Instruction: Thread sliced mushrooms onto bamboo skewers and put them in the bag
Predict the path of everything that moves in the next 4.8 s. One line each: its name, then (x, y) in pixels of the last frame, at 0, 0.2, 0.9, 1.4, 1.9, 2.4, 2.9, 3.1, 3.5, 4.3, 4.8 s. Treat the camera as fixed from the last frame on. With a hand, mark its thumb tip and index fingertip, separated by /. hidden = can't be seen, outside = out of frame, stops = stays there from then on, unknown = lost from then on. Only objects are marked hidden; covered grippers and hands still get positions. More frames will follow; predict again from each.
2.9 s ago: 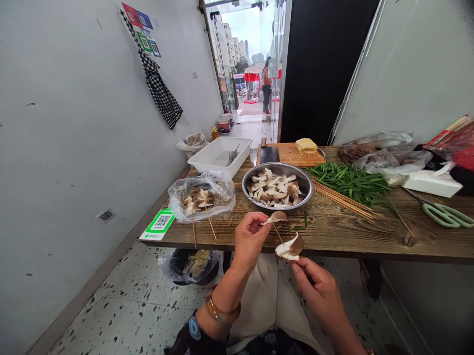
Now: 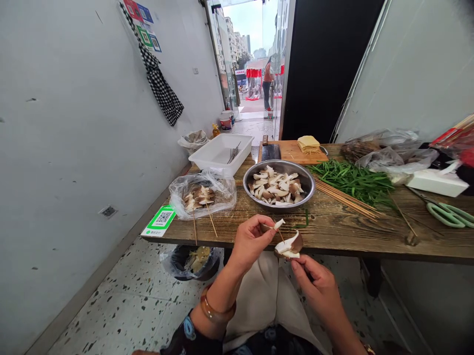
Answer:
bamboo skewer with mushroom slices: (288, 248) (292, 245) (302, 243) (302, 244) (297, 244) (291, 245) (290, 245) (291, 246) (291, 246) (294, 244) (295, 243)
mushroom slice: (278, 225) (286, 238) (295, 235) (295, 236) (291, 235) (284, 237) (283, 238) (284, 239) (284, 239) (291, 237) hidden
mushroom slice: hidden hidden hidden (280, 191) (288, 201) (274, 204) (279, 209) (281, 210) (283, 210) (293, 220) (297, 226)
left hand: (279, 231)/(276, 229) (287, 240)/(286, 238) (273, 189)/(274, 190) (275, 192)/(275, 190) (285, 201)/(282, 196) (271, 206)/(268, 207) (273, 211)/(274, 214) (277, 218)/(276, 214) (276, 215)/(276, 214) (290, 228)/(286, 227) (292, 228)/(292, 230)
right hand: (294, 263)/(287, 267) (297, 261)/(292, 268) (308, 259)/(303, 267) (310, 261)/(303, 267) (305, 260)/(298, 267) (298, 262)/(292, 268) (296, 262)/(289, 266) (298, 262)/(291, 266) (298, 263)/(291, 266) (299, 260)/(297, 272) (300, 257)/(293, 260)

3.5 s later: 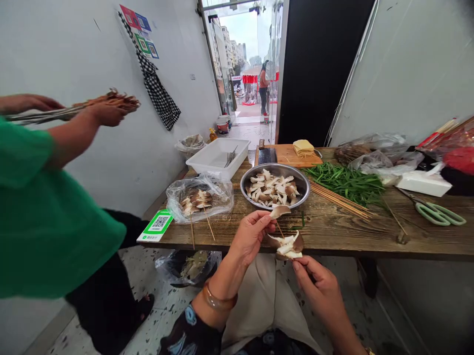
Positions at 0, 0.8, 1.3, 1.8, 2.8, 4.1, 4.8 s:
bamboo skewer with mushroom slices: (288, 248) (291, 246) (291, 244) (286, 241) (313, 230) (304, 240) (283, 247)
mushroom slice: (279, 212) (289, 222) (293, 227) (286, 227) (311, 219) (303, 228) (282, 236)
mushroom slice: hidden hidden hidden hidden (283, 194) (282, 196) (261, 216)
left hand: (272, 217)/(272, 216) (286, 229)/(282, 229) (288, 229)/(289, 231) (282, 226)/(281, 231) (284, 191)/(285, 192) (284, 199)/(280, 193) (260, 216)/(261, 210)
right hand: (295, 263)/(288, 267) (296, 260)/(294, 273) (296, 258)/(290, 261) (294, 263)/(288, 256) (316, 248)/(311, 241) (312, 262)/(305, 255) (293, 271)/(287, 264)

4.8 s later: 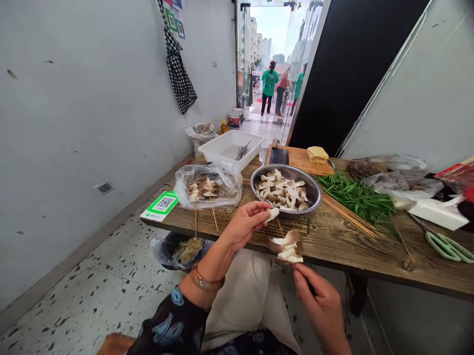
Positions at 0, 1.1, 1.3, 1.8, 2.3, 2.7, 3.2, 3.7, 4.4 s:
bamboo skewer with mushroom slices: (288, 249) (284, 253) (282, 251) (282, 249) (290, 245) (307, 243) (312, 242) (307, 247) (293, 251)
mushroom slice: (288, 239) (284, 241) (283, 240) (284, 239) (292, 236) (310, 235) (315, 234) (309, 239) (295, 243)
mushroom slice: (272, 214) (272, 223) (275, 234) (276, 234) (286, 230) (303, 228) (308, 228) (301, 231) (287, 236)
mushroom slice: hidden hidden hidden hidden hidden hidden hidden (305, 202) (290, 216)
left hand: (272, 214)/(272, 208) (274, 227)/(270, 222) (275, 236)/(271, 232) (280, 231)/(278, 233) (286, 223)/(284, 223) (294, 191)/(294, 192) (291, 191)/(292, 192) (304, 204)/(296, 199) (286, 219)/(281, 216)
right hand: (296, 275)/(289, 267) (293, 276)/(286, 270) (290, 274)/(283, 268) (289, 272)/(283, 268) (297, 267)/(290, 263) (315, 266)/(306, 260) (321, 266)/(311, 260) (318, 272)/(309, 266) (303, 278)/(296, 273)

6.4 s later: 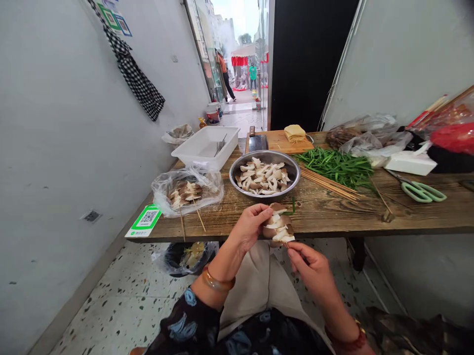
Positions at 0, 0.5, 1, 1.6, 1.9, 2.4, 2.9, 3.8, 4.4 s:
bamboo skewer with mushroom slices: (280, 231) (279, 232) (279, 231) (277, 230) (276, 233) (282, 232) (300, 222) (297, 220) (285, 223)
mushroom slice: (278, 209) (281, 211) (280, 212) (277, 211) (276, 214) (281, 212) (300, 206) (296, 204) (284, 205)
mushroom slice: hidden hidden hidden hidden hidden hidden hidden (260, 173) (264, 181)
left hand: (276, 211)/(274, 214) (276, 211)/(274, 216) (278, 211)/(271, 218) (273, 209)/(273, 215) (273, 213)/(272, 220) (274, 211)/(275, 213) (256, 182)/(259, 182) (269, 178)/(263, 176) (263, 185)/(260, 183)
right hand: (288, 251)/(282, 248) (288, 252)/(281, 253) (288, 253)/(279, 249) (284, 245)/(280, 250) (283, 249)/(281, 255) (289, 249)/(287, 257) (305, 241)/(301, 245) (303, 238)/(299, 243) (293, 243)/(289, 249)

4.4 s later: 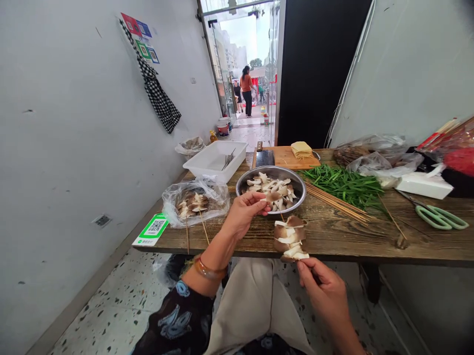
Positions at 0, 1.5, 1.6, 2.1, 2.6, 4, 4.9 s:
bamboo skewer with mushroom slices: (290, 242) (284, 246) (285, 246) (282, 253) (281, 253) (282, 249) (265, 249)
mushroom slice: (290, 223) (284, 229) (286, 230) (284, 233) (282, 233) hidden hidden
mushroom slice: (271, 198) (270, 225) (269, 227) (262, 218) (266, 222) (267, 231) (260, 236)
left hand: (269, 202)/(267, 199) (269, 231)/(280, 220) (273, 237)/(280, 220) (262, 221)/(261, 217) (266, 224)/(265, 221) (255, 214)/(269, 220) (265, 228)/(262, 232)
right hand: (299, 265)/(295, 270) (294, 269)/(290, 273) (294, 269)/(291, 273) (295, 275)/(293, 283) (294, 275)/(292, 284) (295, 268)/(293, 277) (282, 273)/(275, 268)

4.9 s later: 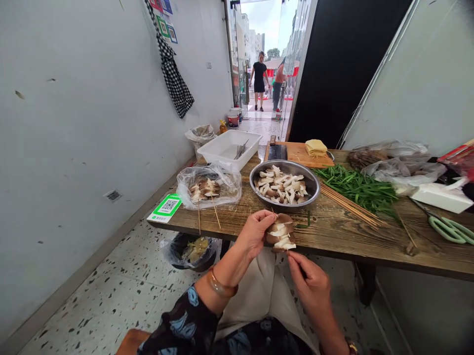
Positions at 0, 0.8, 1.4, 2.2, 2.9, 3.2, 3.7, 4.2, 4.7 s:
bamboo skewer with mushroom slices: (282, 235) (255, 231) (205, 197) (216, 191) (226, 201) (225, 202) (224, 183) stops
left hand: (281, 216)/(276, 220) (245, 210)/(251, 213) (179, 220)/(191, 221) (193, 216)/(201, 217) (236, 192)/(228, 182) (233, 190)/(229, 181) (265, 217)/(268, 210) (313, 224)/(312, 225) (310, 224)/(307, 223)
right hand: (291, 260)/(284, 255) (270, 255)/(267, 251) (212, 205)/(215, 209) (218, 200)/(221, 198) (228, 205)/(226, 208) (230, 204)/(226, 204) (275, 231)/(267, 226) (352, 208)/(345, 205) (334, 199)/(335, 194)

